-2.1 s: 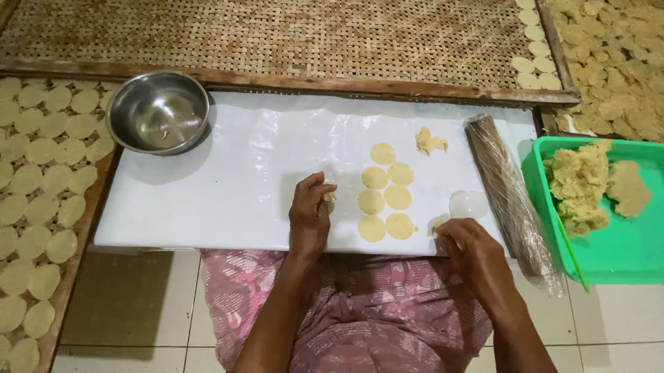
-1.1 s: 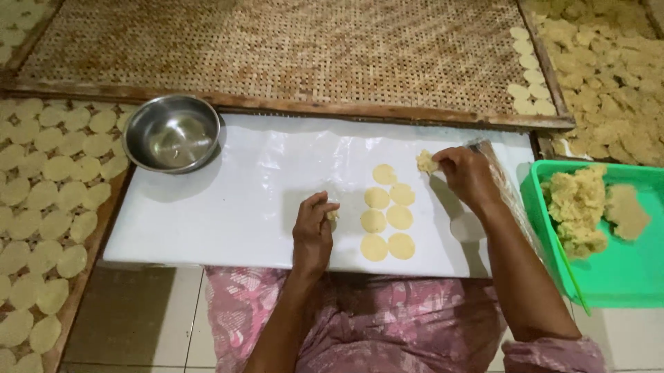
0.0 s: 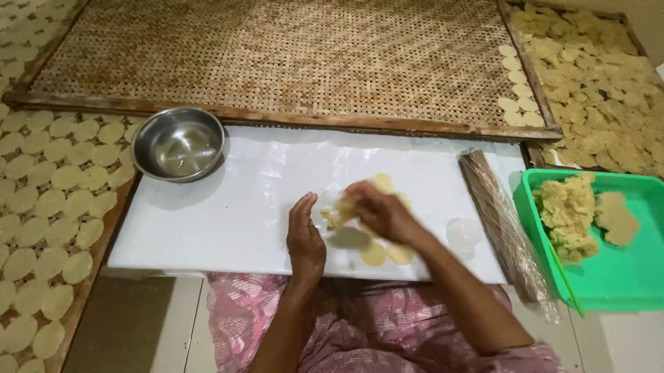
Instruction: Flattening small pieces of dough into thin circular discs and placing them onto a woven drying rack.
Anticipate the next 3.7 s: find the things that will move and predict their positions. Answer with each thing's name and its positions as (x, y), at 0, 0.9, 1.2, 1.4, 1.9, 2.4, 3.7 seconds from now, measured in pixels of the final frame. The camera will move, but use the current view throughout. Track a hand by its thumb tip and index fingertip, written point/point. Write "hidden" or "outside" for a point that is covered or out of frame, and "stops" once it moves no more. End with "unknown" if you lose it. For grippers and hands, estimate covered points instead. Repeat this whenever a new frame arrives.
ragged scrap of dough: (338, 213) (328, 226) stops
thin round dough disc: (400, 254) (400, 254) (400, 254) (400, 254) (390, 249) (392, 247) (405, 233)
left hand: (306, 227)/(314, 197) (307, 227)/(315, 195) (307, 226)/(316, 195) (308, 228)/(318, 195) (312, 226)/(321, 198) (314, 225)/(324, 200) (375, 229)/(381, 214)
right hand: (353, 211)/(347, 194) (452, 210)/(452, 211) (446, 233)/(437, 240) (425, 252)/(422, 253) (385, 260)/(387, 242) (397, 249)/(393, 230) (431, 237)/(427, 220)

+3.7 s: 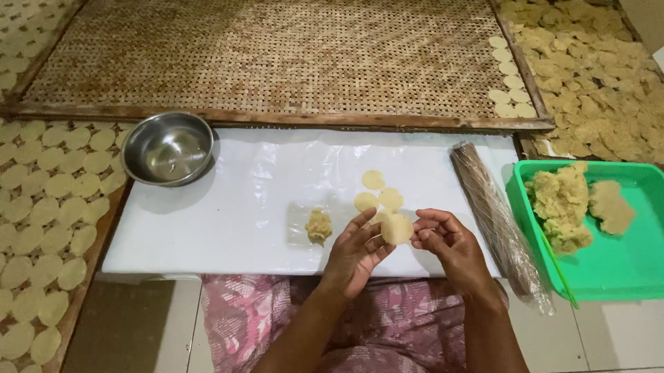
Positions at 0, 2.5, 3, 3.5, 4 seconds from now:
thin round dough disc: (396, 228) (499, 92) (500, 89) (493, 90) (493, 90)
right hand: (423, 232)/(419, 214) (510, 94)/(516, 84) (509, 91)/(512, 84) (525, 89)/(523, 81) (504, 157)/(506, 143)

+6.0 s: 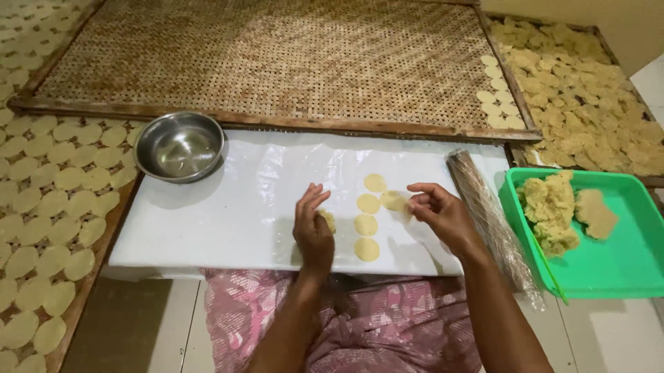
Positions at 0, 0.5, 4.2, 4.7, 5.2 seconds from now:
thin round dough disc: (399, 205) (389, 210) (482, 96) stops
thin round dough disc: (390, 197) (390, 197) (390, 197) (390, 197) (381, 222)
left hand: (317, 214)/(328, 193) (360, 211)/(372, 199) unknown
right hand: (409, 208)/(408, 192) (412, 210)/(406, 199) (515, 110)/(523, 110) (419, 215)/(419, 212) (377, 230)/(381, 222)

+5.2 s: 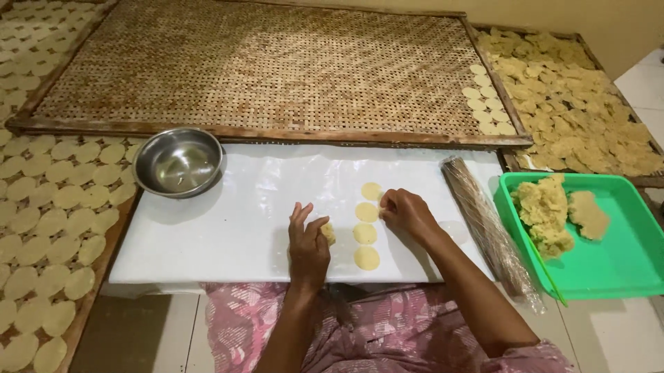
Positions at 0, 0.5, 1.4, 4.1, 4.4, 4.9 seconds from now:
thin round dough disc: (385, 207) (400, 196) (386, 205) (462, 76) stops
left hand: (317, 232)/(326, 221) (315, 232)/(324, 219) (355, 196)/(369, 184) unknown
right hand: (382, 215)/(385, 207) (409, 195)/(406, 185) (403, 195)/(396, 191) (498, 72)/(495, 71) (498, 85)/(498, 83) (416, 177)/(410, 178)

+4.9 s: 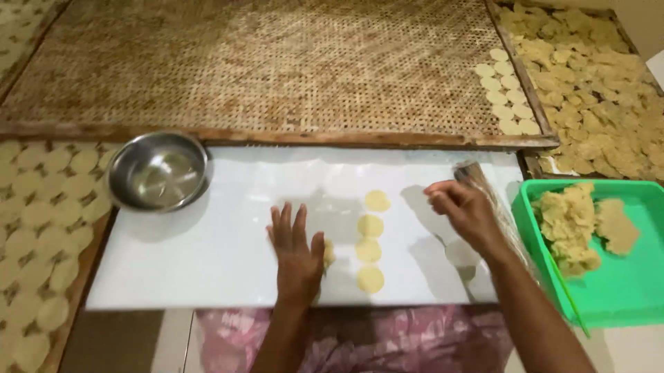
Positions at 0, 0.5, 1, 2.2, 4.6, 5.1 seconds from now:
thin round dough disc: (370, 279) (370, 279) (364, 276) (386, 249) (488, 60) (488, 57)
left hand: (320, 236)/(300, 208) (317, 234)/(298, 209) (317, 235)/(300, 211) (356, 238)/(375, 228) unknown
right hand: (435, 195)/(428, 194) (386, 262)/(385, 266) (364, 294)/(361, 275) (411, 238)/(400, 229) (498, 58)/(504, 50) (506, 57)/(502, 53)

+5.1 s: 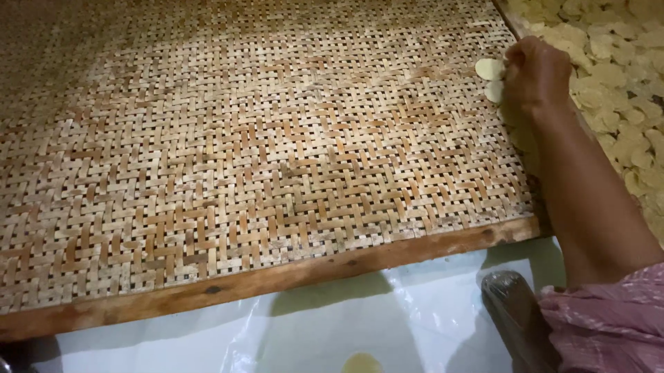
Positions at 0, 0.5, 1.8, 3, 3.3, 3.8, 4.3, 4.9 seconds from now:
thin round dough disc: (490, 68) (470, 90) stops
thin round dough disc: outside outside outside (431, 358) (497, 253) (480, 200) (483, 197) (487, 193)
right hand: (516, 67)/(509, 62) (542, 169)/(534, 169) outside (439, 349)/(431, 331) (501, 249)/(497, 240) (493, 190)/(499, 183) (494, 183)/(501, 178) (502, 191)/(510, 185)

